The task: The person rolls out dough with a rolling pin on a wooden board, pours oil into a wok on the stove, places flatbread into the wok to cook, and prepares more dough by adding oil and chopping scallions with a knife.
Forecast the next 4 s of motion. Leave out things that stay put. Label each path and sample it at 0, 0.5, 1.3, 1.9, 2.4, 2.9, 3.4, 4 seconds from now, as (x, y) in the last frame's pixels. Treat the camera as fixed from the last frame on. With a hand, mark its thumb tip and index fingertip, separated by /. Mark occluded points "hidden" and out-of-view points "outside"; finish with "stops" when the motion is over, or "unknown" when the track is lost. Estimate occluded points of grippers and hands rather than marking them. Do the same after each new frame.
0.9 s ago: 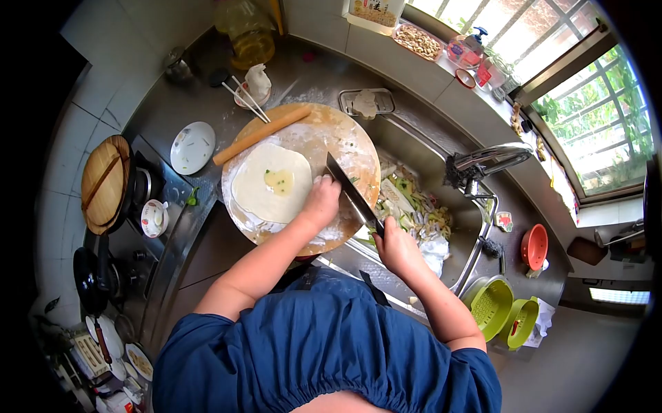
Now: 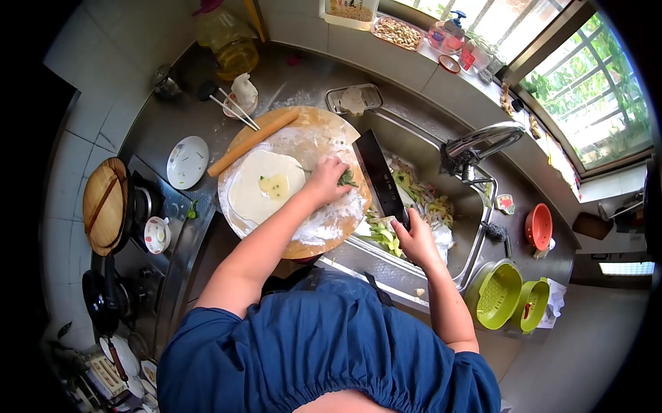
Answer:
dark-bladed cleaver: (381, 178) (368, 178) (360, 173) (355, 166) (350, 163) (343, 170) stops
left hand: (347, 184)/(347, 170) (346, 183)/(345, 176) (341, 184)/(342, 181) (340, 182)/(340, 181) (339, 184)/(340, 184) (334, 188)/(336, 188) (334, 188)/(337, 185) (332, 186)/(331, 186)
right hand: (394, 223)/(405, 224) (387, 221)/(399, 218) (380, 218)/(393, 213) (374, 211)/(387, 206) (369, 205)/(381, 200) (363, 211)/(375, 207) stops

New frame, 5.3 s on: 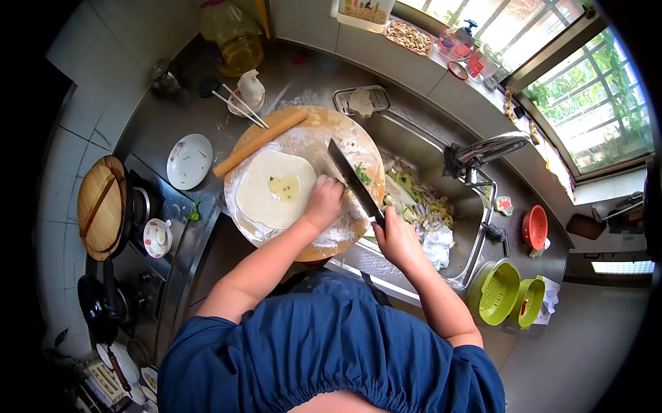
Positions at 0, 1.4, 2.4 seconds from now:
dark-bladed cleaver: (355, 182) (342, 173) (349, 183)
left hand: (340, 193)/(340, 192) (330, 199)/(327, 199) (332, 199)/(329, 198)
right hand: (376, 224)/(388, 219) (363, 217)/(375, 211) (366, 229)/(379, 224)

